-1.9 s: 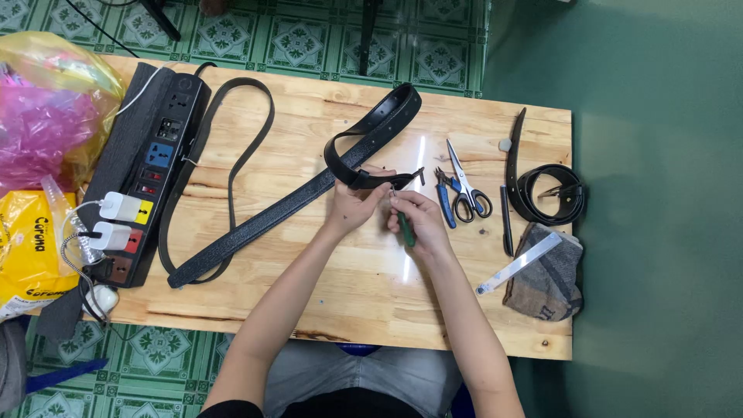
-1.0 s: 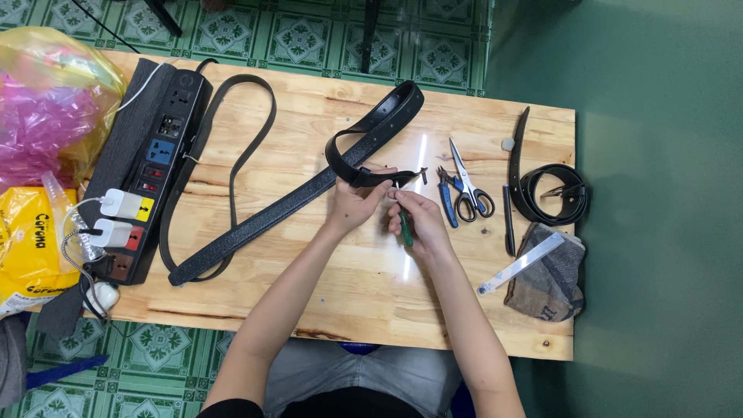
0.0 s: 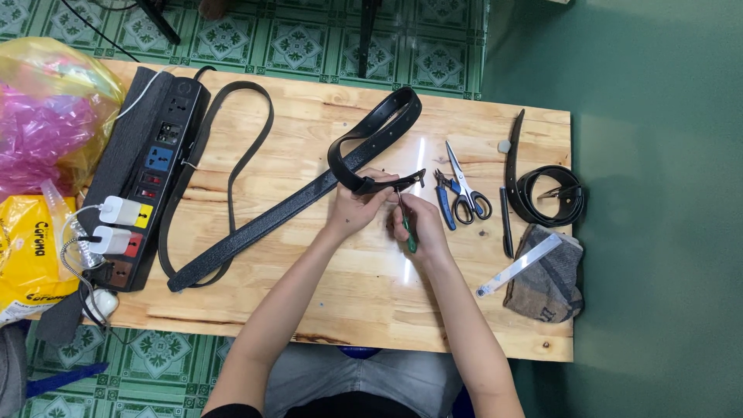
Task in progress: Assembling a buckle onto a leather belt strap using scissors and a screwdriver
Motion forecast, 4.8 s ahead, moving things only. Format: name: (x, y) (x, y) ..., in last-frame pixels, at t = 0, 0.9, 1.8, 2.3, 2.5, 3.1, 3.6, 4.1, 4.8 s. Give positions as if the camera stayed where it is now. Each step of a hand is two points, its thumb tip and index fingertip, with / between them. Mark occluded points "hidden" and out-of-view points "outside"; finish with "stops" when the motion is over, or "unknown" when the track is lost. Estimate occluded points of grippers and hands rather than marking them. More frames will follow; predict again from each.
long black leather belt strap: (369, 147) (371, 146) (370, 147) (371, 147) (371, 148) (370, 147) (362, 159) (357, 164) (352, 167)
green-handled screwdriver: (407, 229) (408, 230) (407, 229) (408, 231) (407, 231) (410, 248) hidden hidden hidden
small black leather keeper loop: (365, 185) (364, 185) (364, 186) (365, 186) (365, 186) (361, 185) (362, 208) (365, 209) (364, 201)

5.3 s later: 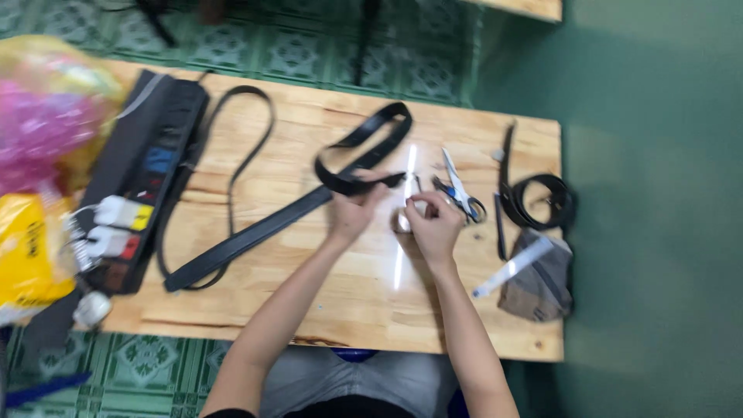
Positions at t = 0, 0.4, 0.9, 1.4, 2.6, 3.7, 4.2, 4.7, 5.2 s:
metal belt buckle: (401, 178) (399, 162) (400, 163) (400, 188) (387, 225) (387, 213) (387, 215) (392, 209) hidden
short black leather end piece: (389, 181) (385, 173) (387, 175) (391, 184) (403, 226) (400, 217) (399, 219) (412, 216) (408, 200)
small black leather keeper loop: (350, 186) (337, 173) (340, 174) (347, 183) (338, 195) (341, 184) (346, 178) (345, 179) (354, 190)
left hand: (387, 183)/(385, 181) (375, 173)/(376, 168) (378, 176)/(378, 167) (393, 191)/(387, 180) (379, 229)/(379, 221) (371, 203)/(376, 217) (376, 199)/(384, 206) (383, 199)/(388, 204) (383, 198)/(389, 182)
right hand: (411, 199)/(412, 196) (470, 194)/(469, 189) (453, 201)/(450, 193) (415, 199)/(425, 182) (395, 219)/(393, 217) (391, 214)/(388, 212) (379, 218)/(376, 207) (398, 208)/(396, 201) (409, 199)/(407, 197)

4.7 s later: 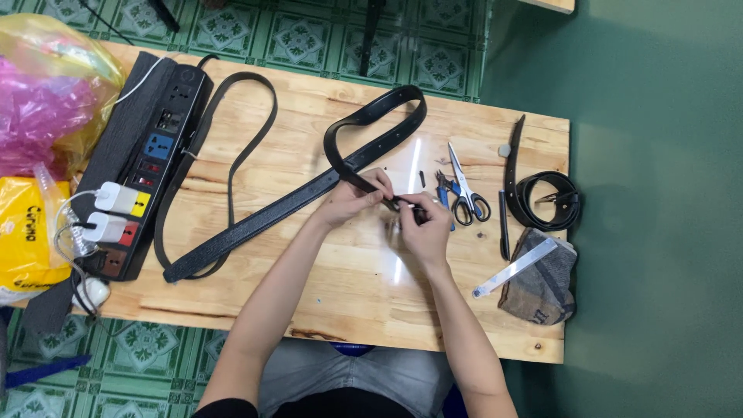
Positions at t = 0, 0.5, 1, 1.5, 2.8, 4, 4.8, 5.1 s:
long black leather belt strap: (371, 150) (378, 151) stops
short black leather end piece: (416, 212) (413, 196) (414, 205) (396, 214) (394, 196) (390, 184) (385, 189) (372, 173)
small black leather keeper loop: (347, 173) (357, 185) (366, 196) (364, 194) (356, 183) (352, 181) (342, 174) (333, 171)
left hand: (387, 195)/(391, 200) (386, 193)/(393, 176) (403, 199)/(405, 185) (396, 197)/(400, 187) (387, 188)/(389, 180) (383, 177)/(385, 171) (378, 176)/(380, 167) (363, 162)/(366, 158)
right hand: (402, 203)/(399, 196) (412, 195)/(411, 192) (402, 199)/(401, 193) (415, 197)/(407, 196) (463, 184)/(467, 179) (404, 198)/(399, 194) (396, 210)/(401, 202) (412, 199)/(408, 197)

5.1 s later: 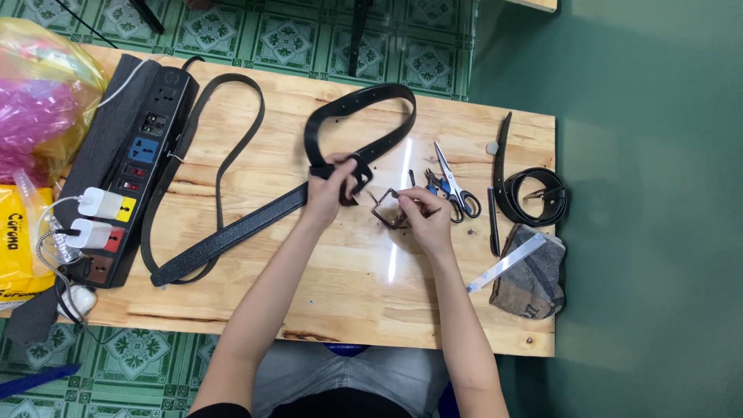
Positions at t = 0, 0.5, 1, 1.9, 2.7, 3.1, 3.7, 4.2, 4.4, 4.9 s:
metal belt buckle: (389, 208) (383, 208) (378, 214) (380, 213) (381, 208) (394, 197) (387, 187) (395, 183) stops
short black leather end piece: (361, 172) (343, 160) (373, 185) (426, 182) stops
small black leather keeper loop: (322, 171) (310, 165) (336, 177) (336, 177) (331, 176) (348, 185) (339, 178) (337, 176) (341, 181) (351, 192)
left hand: (352, 162)/(355, 157) (339, 152)/(344, 150) (370, 178)/(370, 171) (369, 172)/(372, 174) (361, 172)/(366, 181) (384, 199)/(381, 187) (375, 185)/(375, 179) (360, 172)/(372, 167) (339, 158)/(370, 164) (356, 164)/(360, 158)
right hand: (401, 197)/(397, 195) (391, 198)/(387, 198) (379, 204)/(385, 184) (432, 186)/(438, 172) (372, 221)/(386, 198) (387, 207)/(397, 188) (383, 203)/(394, 193) (390, 200)/(398, 195) (388, 202)/(398, 195) (384, 200)/(390, 186)

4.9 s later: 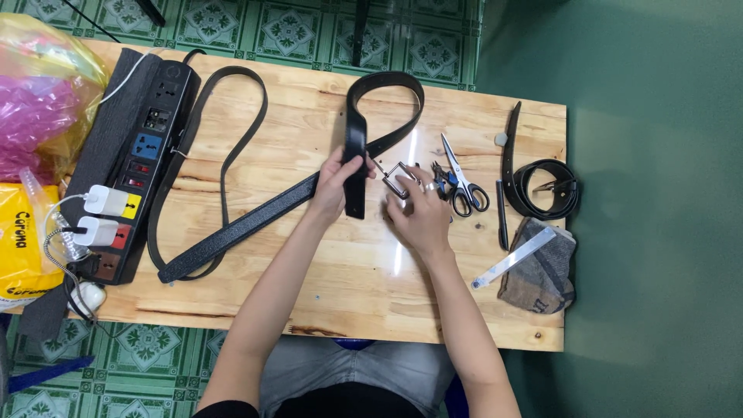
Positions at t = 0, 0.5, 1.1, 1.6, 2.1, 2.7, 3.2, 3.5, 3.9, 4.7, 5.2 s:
small black leather keeper loop: (357, 188) (368, 200) (359, 223) (399, 204) (439, 187) (446, 174) stops
left hand: (361, 158)/(365, 152) (380, 177)/(377, 173) (327, 138)/(342, 136) (322, 141)/(348, 140) (325, 141)/(347, 145) (347, 153)/(348, 146) (367, 165)/(346, 143) (374, 173)/(375, 161) (392, 190)/(387, 191) (385, 177)/(388, 182) (382, 178)/(385, 170)
right hand: (390, 195)/(396, 180) (371, 209)/(372, 199) (364, 227)/(365, 226) (415, 183)/(416, 183) (427, 182)/(440, 169) (389, 197)/(397, 190) (399, 189)/(404, 188) (398, 190)/(402, 188) (392, 191)/(395, 188) (387, 199)/(389, 196) (388, 196)/(390, 193)

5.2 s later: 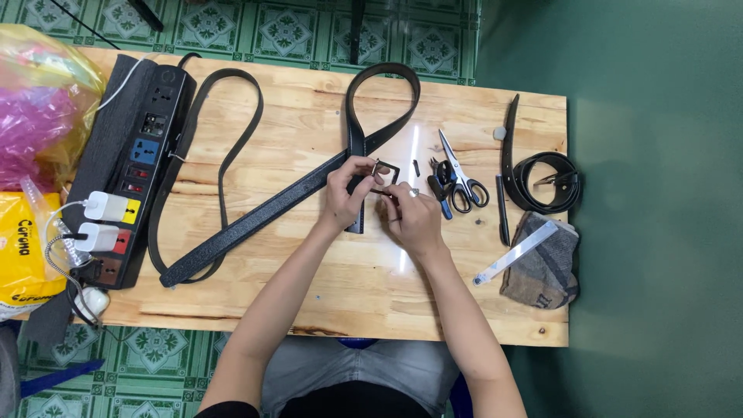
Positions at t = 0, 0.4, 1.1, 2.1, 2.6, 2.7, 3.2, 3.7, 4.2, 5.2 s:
metal belt buckle: (384, 178) (382, 175) (387, 173) (376, 164) (376, 164) (378, 162) (372, 168) (376, 160) (380, 163) (388, 174)
green-handled screwdriver: hidden hidden hidden hidden hidden hidden (320, 348) (402, 228) (401, 238) (406, 232)
left hand: (376, 176)/(379, 168) (375, 175)/(385, 176) (381, 177)/(388, 173) (371, 165)/(378, 160) (372, 164)/(379, 161) (374, 163)/(380, 161) (368, 165)/(376, 168) (372, 160)/(379, 158) (373, 162)/(380, 161) (375, 169)/(381, 169)

